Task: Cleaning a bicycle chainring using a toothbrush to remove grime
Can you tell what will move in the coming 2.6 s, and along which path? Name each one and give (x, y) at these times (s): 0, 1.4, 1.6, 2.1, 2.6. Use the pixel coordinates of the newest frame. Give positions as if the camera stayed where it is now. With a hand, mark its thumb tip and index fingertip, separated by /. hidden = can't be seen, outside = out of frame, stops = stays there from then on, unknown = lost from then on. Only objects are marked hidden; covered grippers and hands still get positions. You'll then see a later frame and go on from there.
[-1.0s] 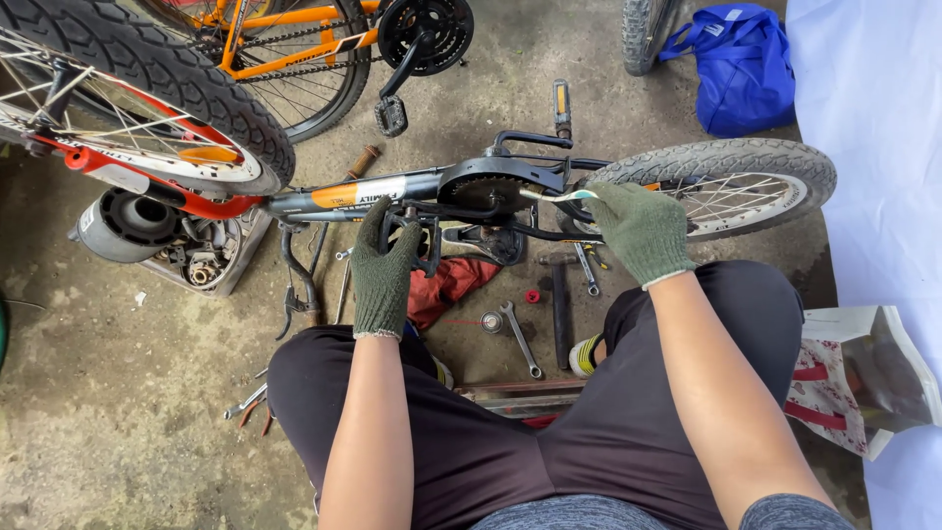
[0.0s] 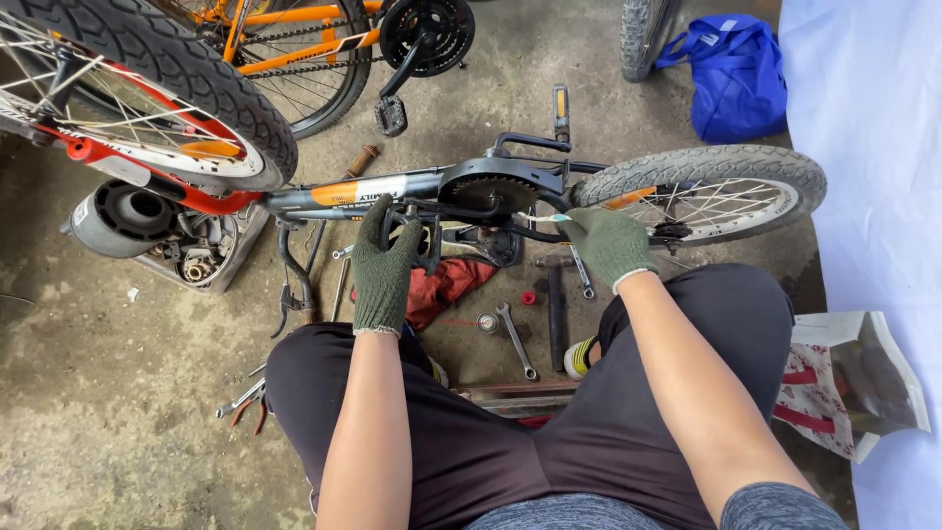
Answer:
white and teal toothbrush: (549, 218) (505, 212) (525, 203) (534, 209) (551, 211)
right hand: (566, 222)/(571, 220) (530, 223)/(540, 220) (534, 220)/(545, 217) (546, 219)/(558, 219) (567, 222)/(575, 224)

